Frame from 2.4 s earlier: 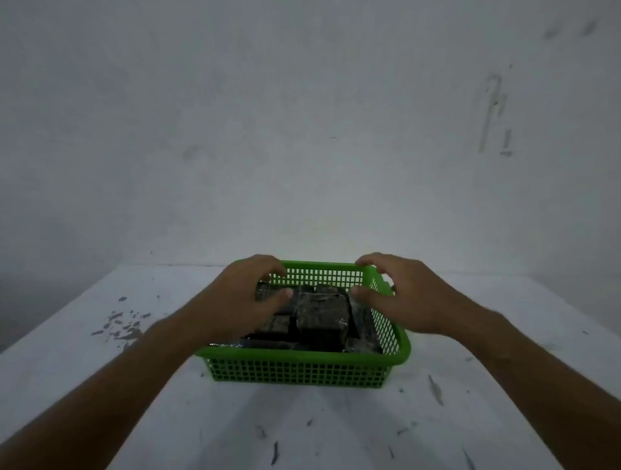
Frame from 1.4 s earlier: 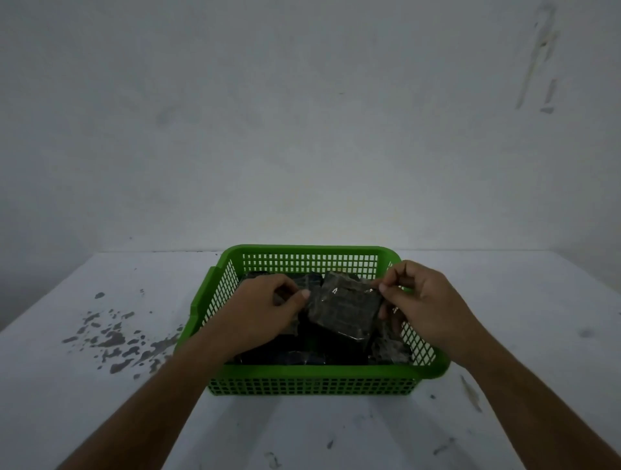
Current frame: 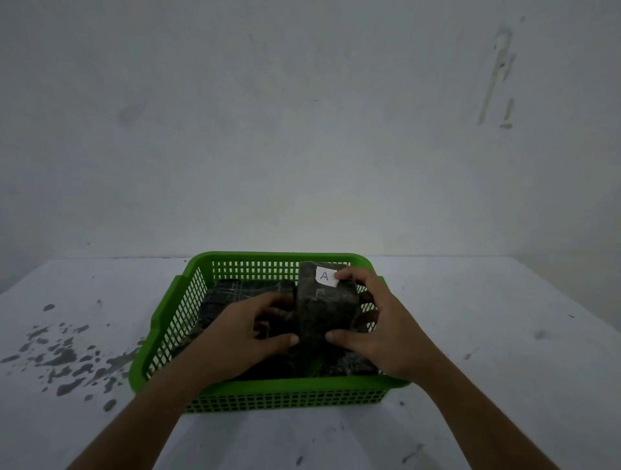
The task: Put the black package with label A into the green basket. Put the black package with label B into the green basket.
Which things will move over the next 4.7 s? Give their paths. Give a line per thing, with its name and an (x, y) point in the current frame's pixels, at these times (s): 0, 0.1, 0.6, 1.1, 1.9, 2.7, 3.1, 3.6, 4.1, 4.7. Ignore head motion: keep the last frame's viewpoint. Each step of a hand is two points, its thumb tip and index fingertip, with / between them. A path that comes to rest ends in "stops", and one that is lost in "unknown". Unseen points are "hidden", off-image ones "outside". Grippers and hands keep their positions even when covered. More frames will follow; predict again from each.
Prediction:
cube-shaped black package labeled A: (327, 302) (328, 300) (314, 298) (322, 324) (294, 336) (260, 373) stops
long black package labeled B: (249, 378) (249, 378) (249, 378) (249, 378) (235, 374) (182, 337) (209, 317) (226, 348) (220, 375) (226, 391)
left hand: (298, 338)/(298, 298) (294, 339)/(295, 305) (281, 344)/(281, 314) (276, 347)/(275, 324) (237, 367)/(251, 349) (188, 301)/(207, 289) (190, 338)/(189, 279) (179, 343)/(174, 285) (181, 354)/(201, 337) (193, 360)/(207, 355)
right hand: (326, 335)/(336, 276) (328, 332)/(337, 275) (316, 328)/(337, 279) (315, 359)/(319, 296) (300, 336)/(303, 292) (294, 265)/(261, 299) (288, 326)/(293, 313) (283, 335)/(274, 307) (274, 359)/(273, 359) (258, 337)/(256, 331)

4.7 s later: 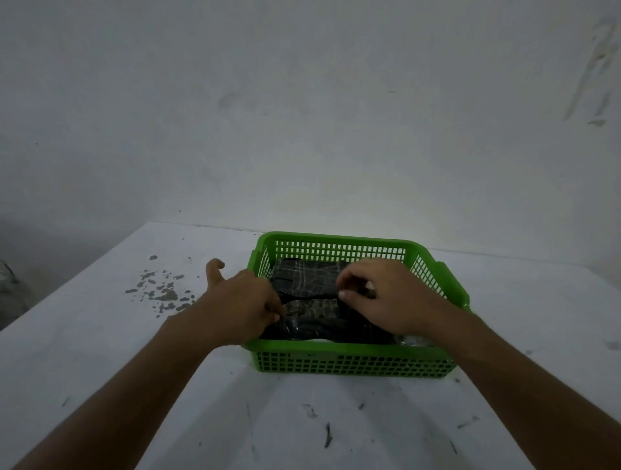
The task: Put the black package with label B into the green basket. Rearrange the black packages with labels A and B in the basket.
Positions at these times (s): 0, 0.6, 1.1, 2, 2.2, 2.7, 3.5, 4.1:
mottled flat black package labeled A: (312, 310) (295, 303) (302, 265) (299, 293) (297, 303) (304, 307) stops
left hand: (278, 307)/(288, 306) (283, 315)/(277, 282) (286, 276)/(280, 250) (295, 331)/(294, 262) (297, 326)/(298, 272) (289, 308)/(298, 307) (289, 302)/(283, 297) (291, 299)/(291, 269)
right hand: (338, 293)/(334, 288) (320, 315)/(324, 305) (318, 263)/(314, 247) (322, 315)/(306, 284) (320, 318)/(306, 297) (321, 305)/(335, 280) (330, 273)/(332, 258) (322, 301)/(331, 273)

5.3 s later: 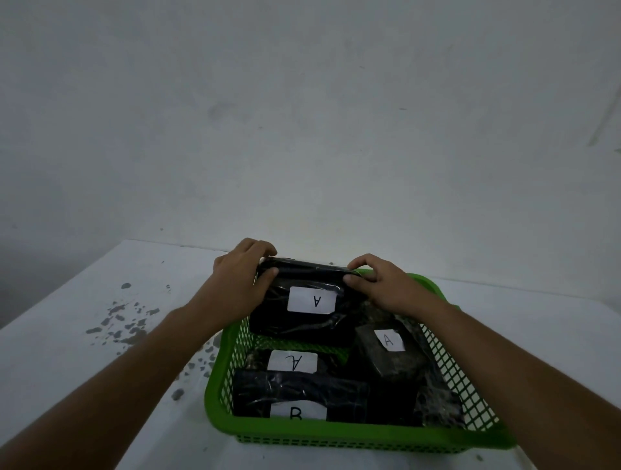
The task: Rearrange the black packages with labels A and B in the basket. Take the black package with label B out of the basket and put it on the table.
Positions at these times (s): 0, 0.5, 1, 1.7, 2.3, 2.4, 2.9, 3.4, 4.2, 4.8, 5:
cube-shaped black package labeled A: (390, 357) (390, 357) (390, 357) (400, 361) (401, 366) (402, 366) (426, 376) (432, 367) (388, 362) stops
large black package labeled A: (309, 300) (307, 314) (305, 316) (283, 308) stops
small black package labeled B: (439, 407) (439, 407) (439, 407) (441, 392) (479, 382) (501, 374) (576, 416) (561, 443) (565, 436) (570, 428) (570, 428)
small black package labeled A: (376, 315) (376, 315) (376, 315) hidden hidden hidden hidden hidden (369, 311) (382, 301) (382, 307)
left hand: (276, 267)/(277, 254) (280, 298)/(284, 277) (328, 326)/(323, 308) (412, 340)/(410, 321) (423, 352)/(426, 334) (435, 355)/(442, 332) (499, 392)/(510, 359) (471, 360)/(486, 342) (361, 311)/(370, 299) (362, 307)/(370, 276) (364, 319)/(372, 283)
right hand: (345, 274)/(349, 269) (346, 305)/(344, 287) (450, 402)/(438, 371) (442, 413)/(429, 376) (495, 367)/(475, 353) (514, 360)/(505, 353) (580, 400)/(582, 380) (569, 430)/(571, 423) (395, 338)/(375, 307) (391, 286)/(391, 274) (393, 285)/(384, 292)

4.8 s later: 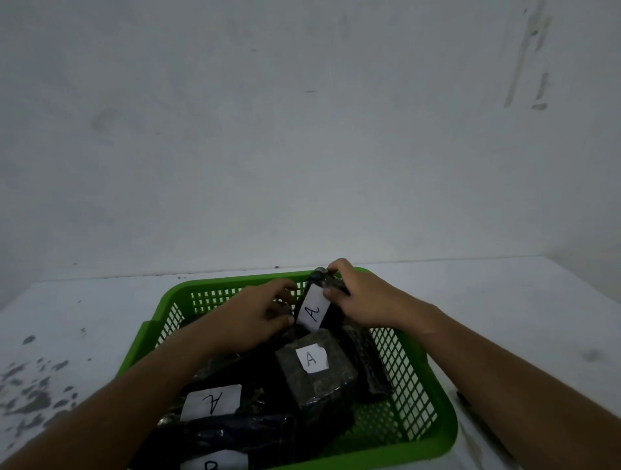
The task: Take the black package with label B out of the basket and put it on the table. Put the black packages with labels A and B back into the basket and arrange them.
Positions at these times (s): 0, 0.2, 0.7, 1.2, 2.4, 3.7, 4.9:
cube-shaped black package labeled A: (317, 378) (317, 378) (317, 378) (321, 377) (330, 397) (329, 400) (327, 367)
small black package labeled B: (480, 422) (480, 422) (480, 422) (480, 422) (480, 422) (480, 422) (499, 374)
small black package labeled A: (316, 304) (318, 311) (315, 320) (317, 325) (317, 325) (317, 325) hidden
left hand: (293, 317)/(300, 280) (297, 329)/(304, 286) (290, 344)/(315, 307) (342, 411)/(346, 330) (329, 384)/(337, 362) (292, 361)/(305, 352) (341, 389)/(353, 335)
right hand: (322, 287)/(325, 272) (325, 285)/(320, 294) (318, 336)/(319, 308) (346, 341)/(340, 323) (347, 353)/(335, 321) (358, 348)/(334, 312) (491, 362)/(488, 337)

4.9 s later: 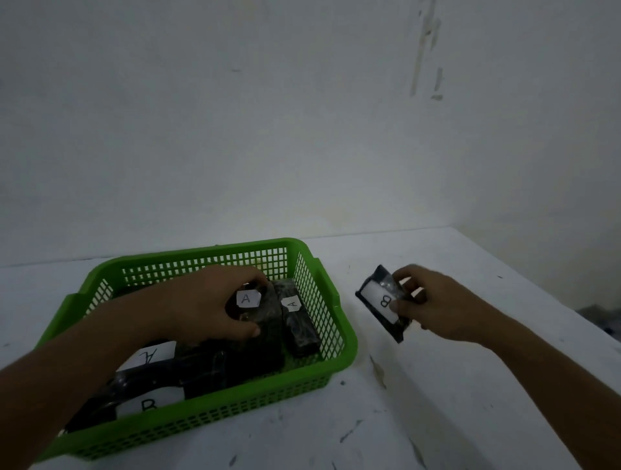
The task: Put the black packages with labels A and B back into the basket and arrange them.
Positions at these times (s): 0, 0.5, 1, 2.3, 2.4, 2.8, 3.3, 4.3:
cube-shaped black package labeled A: (255, 318) (247, 311) (248, 312) (217, 336) stops
long black package labeled B: (150, 392) (150, 392) (150, 392) (150, 392) (147, 390) (152, 379) (158, 385) (146, 392)
small black package labeled B: (384, 302) (298, 334) (294, 361) (289, 357) (288, 357) (287, 358) (278, 360) (272, 361)
left hand: (263, 329)/(276, 287) (257, 314)/(268, 284) (260, 324)/(265, 286) (136, 368)/(146, 352) (152, 370)/(164, 354) (152, 343)/(171, 337) (167, 354)/(166, 350) (107, 425)/(72, 348)
right hand: (389, 301)/(389, 283) (309, 318)/(296, 303) (302, 331)/(291, 331) (300, 331)/(294, 325) (294, 331)/(290, 332) (302, 326)/(295, 325) (280, 342)/(290, 332) (292, 375)/(327, 298)

